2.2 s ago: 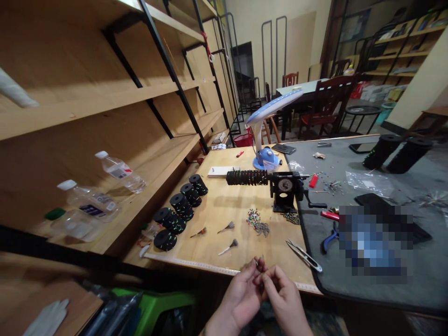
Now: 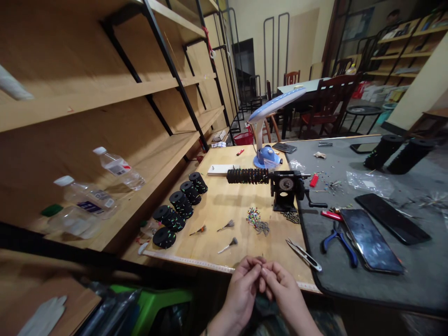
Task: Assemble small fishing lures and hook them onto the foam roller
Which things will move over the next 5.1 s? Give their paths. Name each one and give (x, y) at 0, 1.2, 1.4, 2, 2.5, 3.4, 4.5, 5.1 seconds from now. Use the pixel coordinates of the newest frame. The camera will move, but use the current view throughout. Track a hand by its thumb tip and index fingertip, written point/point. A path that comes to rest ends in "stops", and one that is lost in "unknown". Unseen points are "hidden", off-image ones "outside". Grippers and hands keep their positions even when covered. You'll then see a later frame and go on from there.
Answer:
blue-handled pliers: (337, 238) (337, 238) (337, 238) (337, 238) (343, 245) (244, 282) (247, 284) (245, 288)
left hand: (260, 265)/(260, 267) (258, 259)/(256, 266) (257, 257)/(255, 265) (293, 241)/(293, 244) (347, 235)/(341, 231) (248, 289)/(248, 284) (242, 301)/(244, 289) (246, 298)/(244, 293)
right hand: (262, 266)/(261, 275) (257, 270)/(254, 277) (259, 269)/(259, 278) (277, 257)/(275, 264) (278, 255)/(275, 251) (271, 267)/(270, 276) (264, 271)/(263, 279) (261, 269)/(262, 279)

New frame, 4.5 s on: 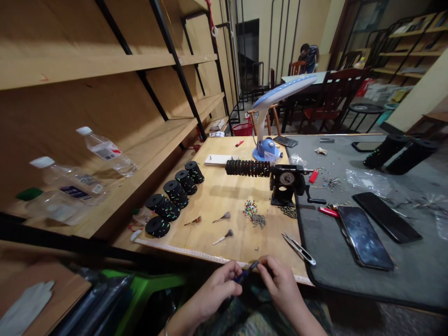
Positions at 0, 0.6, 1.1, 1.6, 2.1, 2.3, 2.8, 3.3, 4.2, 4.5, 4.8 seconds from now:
blue-handled pliers: (243, 276) (241, 281) (204, 258) (203, 255) (222, 264) (224, 266) (205, 239) (202, 236) stops
fishing line rig with small swivel and beads: (257, 250) (257, 250) hidden hidden hidden hidden hidden (265, 244) stops
dark hook bundle with white stem: (225, 236) (225, 236) (225, 236) (225, 236) (225, 236) (225, 236) (225, 236) (227, 234) (249, 280) stops
left hand: (237, 292)/(239, 281) (241, 291)/(239, 285) (197, 265)/(204, 264) (197, 264)/(203, 262) (221, 272)/(220, 267) (224, 276)/(222, 270) (202, 251)/(204, 242) (222, 240)/(227, 231) (256, 274)/(253, 278) stops
right hand: (259, 264)/(258, 271) (257, 262)/(257, 272) (250, 247)/(249, 255) (257, 242)/(256, 245) (257, 249)/(253, 237) (243, 249)/(241, 242) (252, 245)/(254, 251) (256, 251)/(258, 258) (254, 270)/(255, 278) stops

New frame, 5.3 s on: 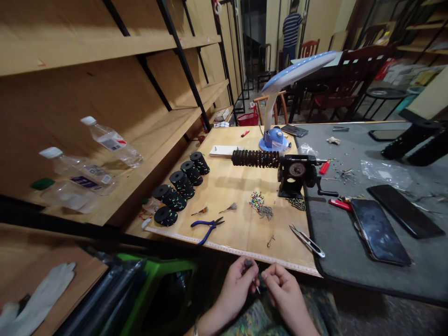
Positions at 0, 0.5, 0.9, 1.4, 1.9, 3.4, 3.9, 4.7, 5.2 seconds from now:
dark hook bundle with white stem: (252, 272) (253, 274) (253, 274) (253, 274) (253, 274) (255, 275) (256, 274) (253, 271) (247, 256)
left hand: (261, 263)/(257, 272) (260, 268)/(255, 273) (260, 268)/(255, 273) (260, 268)/(255, 273) (260, 268)/(255, 275) (266, 275)/(262, 279) (263, 275)/(262, 278) (266, 273)/(265, 276) (254, 250)/(251, 254)
right hand: (262, 269)/(267, 282) (258, 272)/(263, 284) (258, 270)/(264, 284) (258, 270)/(263, 283) (259, 269)/(264, 281) (267, 261)/(271, 271) (267, 263)/(270, 273) (267, 263)/(268, 272) (267, 275)/(273, 283)

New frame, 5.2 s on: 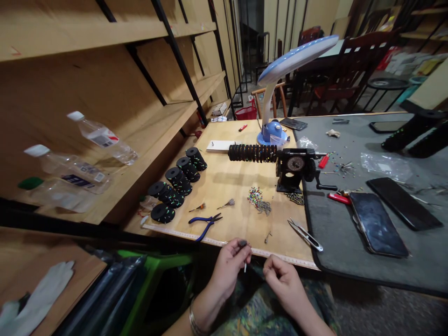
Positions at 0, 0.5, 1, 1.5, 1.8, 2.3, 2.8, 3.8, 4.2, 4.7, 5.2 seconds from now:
dark hook bundle with white stem: (244, 252) (244, 261) (247, 264) (249, 268) (248, 267) (243, 267) stops
left hand: (251, 245)/(249, 249) (255, 257)/(249, 263) (257, 260)/(253, 266) (258, 264)/(258, 266) (261, 263)/(259, 268) (251, 268)/(250, 275) stops
right hand: (265, 270)/(270, 277) (264, 262)/(264, 269) (262, 261)/(263, 269) (265, 260)/(263, 266) (265, 265)/(261, 266) (266, 266)/(260, 246) (259, 274)/(262, 285) (259, 274)/(264, 286) (260, 272)/(264, 285) (260, 275)/(266, 287) (257, 276)/(265, 288)

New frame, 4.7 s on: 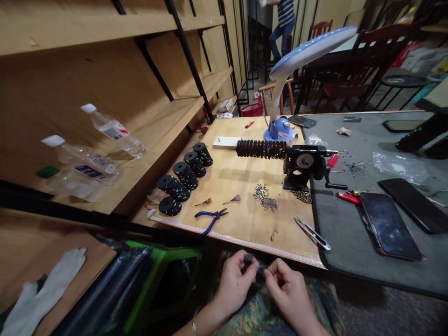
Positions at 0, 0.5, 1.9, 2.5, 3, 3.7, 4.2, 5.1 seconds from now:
fishing line rig with small swivel and beads: (274, 234) (274, 234) (274, 234) (274, 234) (274, 234) (274, 239) (274, 241) (276, 243)
dark hook bundle with white stem: (249, 262) (249, 262) (259, 266) (261, 268) (257, 263) (253, 255) (240, 248) (252, 248)
left hand: (258, 262)/(255, 267) (259, 262)/(256, 267) (265, 270)/(264, 274) (268, 273)/(265, 275) (266, 271)/(266, 272) (260, 255)/(265, 257) (248, 239)/(253, 238) (265, 242)/(265, 251)
right hand: (266, 270)/(271, 283) (263, 271)/(271, 283) (266, 260)/(269, 266) (272, 256)/(274, 263) (272, 256)/(274, 263) (267, 273)/(271, 280) (275, 256)/(277, 264) (269, 249)/(264, 241)

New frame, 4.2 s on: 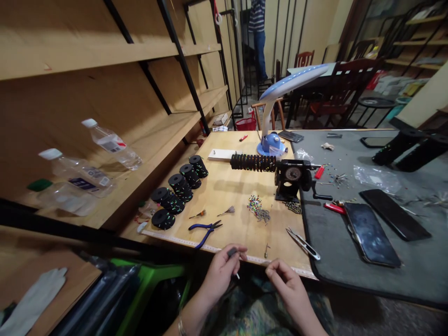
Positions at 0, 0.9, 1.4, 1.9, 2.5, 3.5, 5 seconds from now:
dark hook bundle with white stem: (233, 259) (245, 257) (244, 230) (236, 223) stops
silver hook bundle with brown stem: (228, 211) (228, 211) (228, 211) (231, 210) (249, 260) (256, 270) (253, 272)
left hand: (242, 250)/(246, 249) (257, 252)/(258, 262) (242, 232)/(246, 232) (227, 212)/(232, 208) (255, 262)/(253, 265) (266, 273)/(264, 273) (261, 273)/(256, 281)
right hand: (267, 267)/(270, 276) (260, 259)/(257, 251) (273, 252)/(274, 260) unknown

